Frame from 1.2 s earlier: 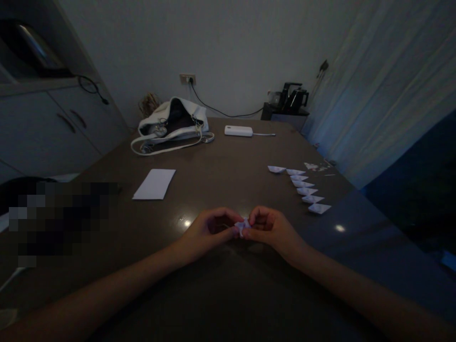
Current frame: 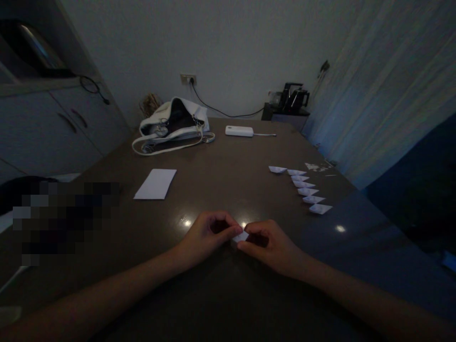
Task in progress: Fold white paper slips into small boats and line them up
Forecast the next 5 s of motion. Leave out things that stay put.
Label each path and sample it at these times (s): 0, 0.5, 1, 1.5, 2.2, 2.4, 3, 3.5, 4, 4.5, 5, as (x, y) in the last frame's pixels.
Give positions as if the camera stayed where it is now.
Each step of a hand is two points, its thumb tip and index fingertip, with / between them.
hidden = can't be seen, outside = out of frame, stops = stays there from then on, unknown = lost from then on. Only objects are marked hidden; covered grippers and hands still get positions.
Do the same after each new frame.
white folded paper boat: (241, 237) (242, 236) (242, 232) (242, 234) (242, 221) (242, 218) (242, 217) (240, 225) stops
left hand: (243, 229)/(240, 234) (245, 231)/(242, 233) (241, 232)/(241, 233) (242, 232)/(242, 232) (232, 217)/(230, 219) (230, 214)/(228, 216) (232, 212)/(228, 215) (238, 224)/(238, 220) (243, 231)/(241, 231) (244, 229)/(241, 233) (243, 229)/(235, 239)
right hand: (237, 245)/(244, 252) (236, 244)/(240, 254) (240, 235)/(241, 232) (245, 231)/(244, 233) (255, 223)/(255, 225) (257, 220)/(258, 222) (255, 215)/(257, 218) (245, 225)/(243, 232) (241, 232)/(243, 238) (240, 230)/(243, 242) (243, 225)/(249, 240)

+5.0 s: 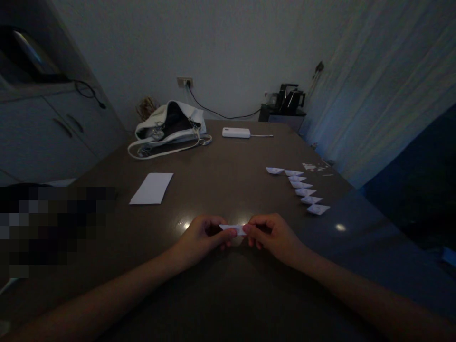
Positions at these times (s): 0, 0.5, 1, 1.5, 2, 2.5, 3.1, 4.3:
left hand: (240, 232)/(233, 242) (240, 233)/(234, 242) (240, 235)/(235, 248) (235, 223)/(229, 243) (237, 231)/(240, 225) (241, 237)/(244, 230) (241, 237)/(245, 232) (236, 238)/(242, 233)
right hand: (240, 228)/(246, 243) (239, 235)/(243, 241) (239, 237)/(244, 243) (242, 229)/(247, 239) (242, 228)/(249, 237) (240, 236)/(241, 235) (239, 233)/(242, 236) (241, 237)/(243, 229)

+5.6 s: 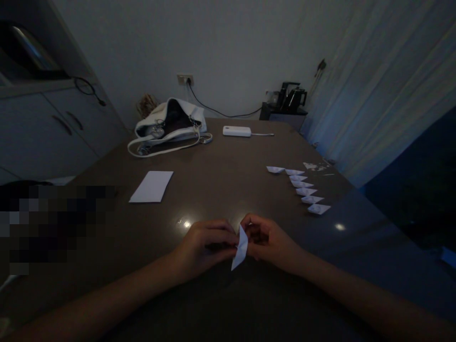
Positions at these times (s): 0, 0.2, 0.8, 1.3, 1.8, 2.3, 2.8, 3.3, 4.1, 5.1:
white folded paper boat: (240, 248) (241, 241) (239, 233) (238, 223) (239, 218) (236, 214) (241, 216) (235, 230) (241, 240) (236, 219)
left hand: (239, 252)/(243, 249) (235, 241)/(240, 242) (233, 235)/(233, 238) (237, 232)/(235, 235) (237, 230)/(236, 229) (236, 224)/(234, 225) (231, 228)/(235, 222) (231, 232)/(235, 227) (237, 228)/(240, 226) (229, 212)/(231, 216)
right hand: (237, 254)/(240, 236) (238, 245)/(253, 233) (242, 233)/(242, 236) (239, 231)/(238, 238) (239, 228)/(235, 230) (241, 228)/(231, 221) (247, 219)/(241, 222) (248, 230)/(239, 229) (241, 239)/(244, 237) (251, 220)/(251, 222)

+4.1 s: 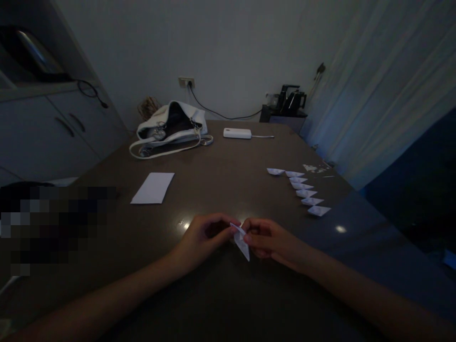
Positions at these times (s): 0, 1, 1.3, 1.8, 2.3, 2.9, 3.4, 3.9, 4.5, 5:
white folded paper boat: (242, 241) (237, 220) (249, 205) (277, 173) (277, 176) stops
white paper slip: (153, 188) (153, 188) (153, 188) (153, 188) (153, 188) (153, 188) (153, 188) (154, 187) (153, 185) (218, 226)
left hand: (238, 230)/(241, 227) (230, 214)/(232, 218) (222, 209)/(225, 216) (223, 215)/(224, 222) (223, 215)/(224, 222) (223, 214)/(224, 222) (171, 199)/(176, 190) (148, 205)/(156, 193) (142, 193)/(152, 190) (209, 210)/(211, 216)
right hand: (242, 241)/(245, 238) (252, 222)/(252, 224) (266, 205)/(265, 207) (288, 172)/(288, 171) (288, 175)/(288, 174) (285, 175)/(283, 175) (261, 217)/(251, 215) (259, 217)/(251, 215) (259, 217)/(251, 214) (255, 215)/(248, 214)

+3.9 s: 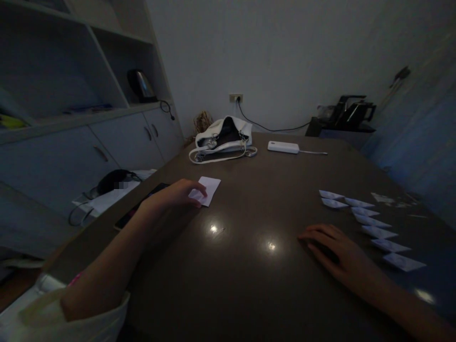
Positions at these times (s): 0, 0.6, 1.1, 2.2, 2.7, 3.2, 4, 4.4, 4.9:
white paper slip: (206, 190) (206, 188) (270, 244) (286, 269) (290, 278) (290, 270) stops
left hand: (199, 204)/(205, 195) (196, 193)/(203, 192) (259, 224)/(258, 230) (263, 249)/(268, 253) (262, 291)/(284, 284) (264, 282)/(280, 279) (263, 276)/(275, 278) (265, 278)/(277, 274) (264, 279)/(276, 279)
right hand: (309, 245)/(299, 239) (309, 244)/(298, 239) (307, 241)/(296, 238) (305, 258)/(296, 254) (309, 268)/(297, 276) (307, 280)/(296, 279) (303, 289)/(296, 278) (302, 300)/(291, 271) (304, 295)/(295, 280)

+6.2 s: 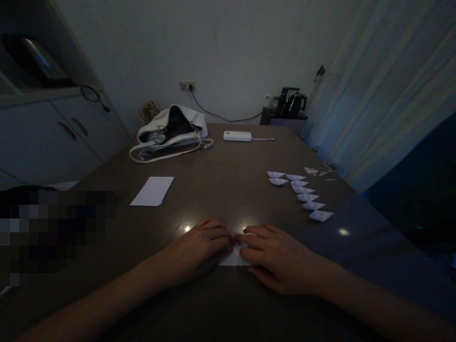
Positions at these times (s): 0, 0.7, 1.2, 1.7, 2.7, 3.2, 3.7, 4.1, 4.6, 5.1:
white paper slip: (236, 253) (239, 252) (238, 251) (236, 251) (237, 251) (237, 255) (235, 252) (240, 251) (245, 266) (243, 266)
left hand: (228, 251)/(235, 253) (222, 255)/(249, 244) (208, 241)/(227, 236) (206, 250)/(227, 256) (217, 267)/(219, 274) (208, 263)/(223, 273) (221, 260)/(221, 241) (227, 246)/(230, 247) (233, 268)/(241, 266) (241, 250)/(236, 253)
right hand: (251, 269)/(244, 264) (266, 261)/(258, 257) (267, 264)/(252, 250) (266, 262)/(247, 253) (265, 264)/(243, 262) (268, 262)/(246, 265) (259, 251)/(240, 237) (252, 243)/(255, 248) (245, 251)/(250, 250) (239, 258)/(249, 258)

